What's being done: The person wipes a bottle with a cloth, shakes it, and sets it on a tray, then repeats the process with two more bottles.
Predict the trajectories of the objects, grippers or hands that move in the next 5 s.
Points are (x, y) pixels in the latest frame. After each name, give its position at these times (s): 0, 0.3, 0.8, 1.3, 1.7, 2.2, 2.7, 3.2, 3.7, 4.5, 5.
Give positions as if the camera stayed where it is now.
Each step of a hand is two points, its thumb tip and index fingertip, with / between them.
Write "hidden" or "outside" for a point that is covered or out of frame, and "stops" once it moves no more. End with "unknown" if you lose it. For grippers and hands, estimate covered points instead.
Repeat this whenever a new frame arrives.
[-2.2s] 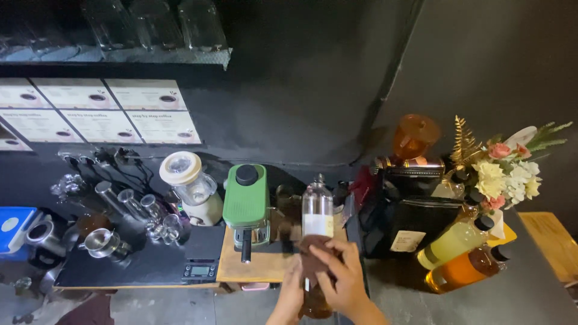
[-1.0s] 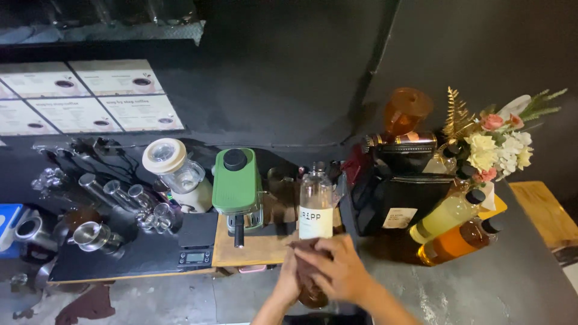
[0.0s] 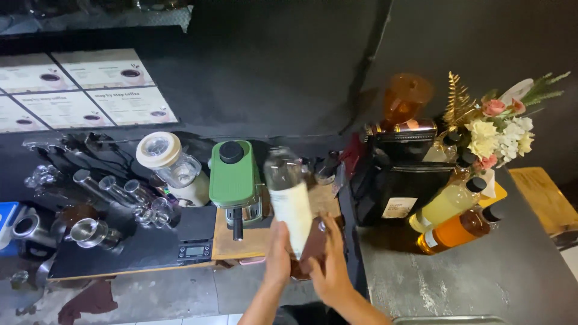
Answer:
clear DRiPP syrup bottle, nearly empty: (292, 213) (291, 209) (278, 203) (281, 204) (282, 201) (306, 216) (278, 204) (302, 196) (314, 192) (320, 223) (366, 235)
brown wiping cloth: (313, 244) (306, 247) (300, 246) (300, 242) (301, 241) (329, 218) (338, 246) (365, 249) (377, 264) (383, 302) (383, 274)
left hand: (282, 222)/(288, 208) (277, 220)/(289, 211) (266, 217)/(278, 210) (275, 220)/(284, 204) (276, 218)/(286, 206) (289, 222)/(303, 213) (277, 219)/(287, 201) (283, 195)/(321, 190) (299, 205)/(343, 196) (352, 261)/(354, 211) (395, 279)/(385, 242)
right hand: (309, 254)/(320, 221) (305, 251)/(318, 211) (298, 257)/(309, 214) (300, 251)/(311, 209) (303, 252)/(307, 208) (322, 232)/(335, 191) (340, 243)/(330, 225) (345, 247)/(347, 231) (345, 251)/(369, 233) (407, 243)/(381, 235) (365, 273)/(402, 238)

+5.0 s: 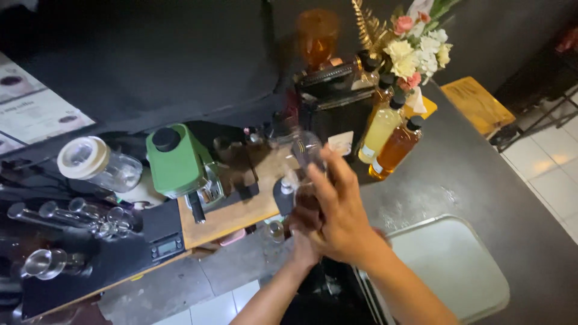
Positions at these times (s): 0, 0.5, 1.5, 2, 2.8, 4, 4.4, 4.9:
clear DRiPP syrup bottle, nearly empty: (305, 181) (301, 187) (297, 175) (312, 180) (335, 196) (293, 166) (333, 188) (338, 154)
brown wiping cloth: (307, 209) (327, 182) (347, 184) (348, 196) hidden (320, 213) (358, 159) (341, 204)
left hand: (339, 212)/(325, 182) (301, 196)/(300, 174) (309, 200)/(287, 177) (323, 200)/(308, 179) (337, 214)/(333, 192) (286, 189)/(287, 162) (314, 198)/(319, 175) (323, 177)/(318, 152)
right hand: (297, 214)/(311, 169) (332, 166)/(325, 146) (374, 174)/(372, 171) (369, 187)/(365, 171) (330, 213)/(327, 201) (301, 204)/(307, 182) (342, 138)/(351, 118) (321, 186)/(346, 161)

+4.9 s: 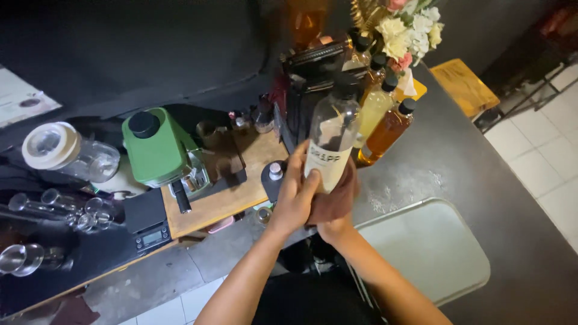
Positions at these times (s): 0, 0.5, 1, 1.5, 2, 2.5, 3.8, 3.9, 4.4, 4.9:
clear DRiPP syrup bottle, nearly empty: (330, 144) (339, 167) (287, 141) (293, 149) (310, 157) (370, 179) (358, 149) (355, 145) (360, 129) (359, 126)
brown wiping cloth: (334, 197) (359, 155) (338, 215) (335, 219) (348, 211) (387, 242) (378, 231) stops
left hand: (315, 170)/(308, 143) (317, 184)/(314, 165) (263, 163)/(302, 148) (259, 162)/(314, 161) (282, 176)/(329, 165) (361, 209)/(354, 172) (342, 176)/(334, 164) (341, 173)/(333, 162) (345, 158)/(338, 150) (341, 159)/(334, 151)
right hand: (313, 179)/(338, 152) (331, 159)/(361, 120) (314, 203)/(327, 178) (331, 209)/(337, 188) (330, 214)/(346, 184) (388, 232)/(386, 220) (348, 180)/(356, 165) (346, 176)/(354, 162) (341, 172)/(357, 157) (338, 171)/(347, 160)

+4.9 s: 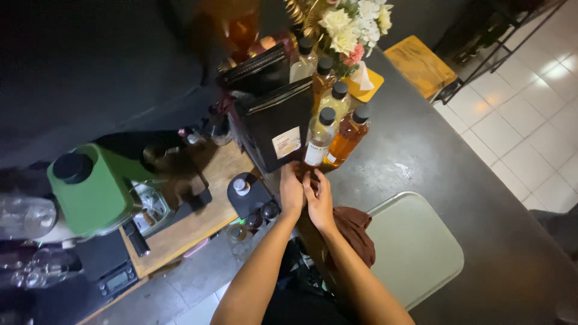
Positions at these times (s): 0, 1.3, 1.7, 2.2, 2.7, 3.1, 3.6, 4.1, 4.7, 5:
clear DRiPP syrup bottle, nearly empty: (318, 141) (300, 156) stops
brown wiping cloth: (354, 235) (354, 235) (354, 235) (354, 235) (351, 241) (313, 229) (157, 305) (84, 221) (190, 255) (229, 237)
DRiPP bottle half full of amber syrup: (238, 233) (228, 242) (199, 241) (189, 243) (154, 248) (155, 243) (85, 250) (126, 254) (80, 236) (89, 221)
left hand: (307, 171)/(299, 163) (226, 243)/(218, 235) (176, 246)/(167, 234) (175, 261)/(196, 231) (112, 261)/(176, 232) (113, 258)/(176, 228) (61, 278)/(111, 238) (90, 274)/(128, 220) (36, 256)/(82, 216) (31, 248)/(91, 193)
right hand: (306, 184)/(314, 170) (241, 250)/(242, 236) (216, 262)/(213, 230) (219, 260)/(209, 253) (343, 251)/(342, 218) (309, 203)/(303, 197) outside/(121, 313) (67, 228)/(16, 212) (177, 270)/(165, 240) (174, 252)/(159, 222)

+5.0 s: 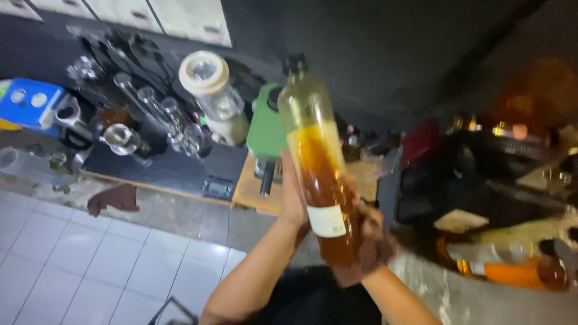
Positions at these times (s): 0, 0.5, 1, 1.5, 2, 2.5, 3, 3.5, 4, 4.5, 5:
brown wiping cloth: (366, 257) (317, 253) (349, 222) (371, 171) (395, 158) (308, 227) (360, 149) (368, 155) (302, 236) (316, 240) (306, 221)
DRiPP bottle half full of amber syrup: (319, 167) (283, 157) (300, 158) (340, 196) (344, 208) (328, 169) (340, 200) (345, 200) (293, 147) (321, 165) (344, 174)
left hand: (276, 154)/(334, 149) (239, 170)/(300, 139) (279, 170)/(306, 151) (341, 205)/(330, 168) (300, 225)/(351, 216) (320, 238)/(315, 197) (303, 208)/(334, 185) (311, 213)/(337, 184) (273, 174)/(294, 154) (291, 196)/(312, 160) (329, 226)/(329, 179)
right hand: (326, 232)/(335, 200) (339, 233)/(321, 225) (336, 225)/(349, 198) (337, 178)/(378, 131) (379, 183)/(380, 130) (282, 254)/(274, 218) (362, 109)/(349, 82) (369, 157)/(395, 105) (314, 241)/(302, 216) (312, 277)/(302, 255) (318, 261)/(302, 252)

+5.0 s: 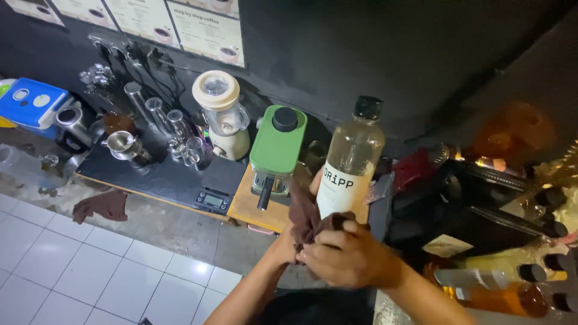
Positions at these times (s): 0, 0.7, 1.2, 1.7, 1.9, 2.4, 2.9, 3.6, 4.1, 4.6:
brown wiping cloth: (313, 221) (314, 248) (318, 254) (364, 206) (314, 267) (323, 231) (327, 213) (316, 254) (316, 258) (321, 265)
DRiPP bottle half full of amber syrup: (346, 185) (333, 183) (333, 189) (354, 203) (345, 196) (332, 179) (332, 184) (310, 182) (306, 180) (307, 175)
left hand: (330, 232)/(332, 189) (269, 204)/(324, 194) (288, 215)/(335, 195) (320, 229)/(337, 207) (308, 219)/(343, 205) (318, 218)/(332, 188) (307, 217)/(327, 207) (289, 185)/(331, 197) (287, 189)/(330, 204) (286, 189)/(327, 191)
right hand: (320, 263)/(306, 253) (314, 281)/(320, 272) (318, 290)/(315, 288) (363, 223)/(376, 221) (327, 286)/(327, 289) (331, 250)/(341, 237) (349, 213)/(366, 175) (317, 265)/(320, 265) (314, 267)/(330, 260) (317, 263)/(338, 262)

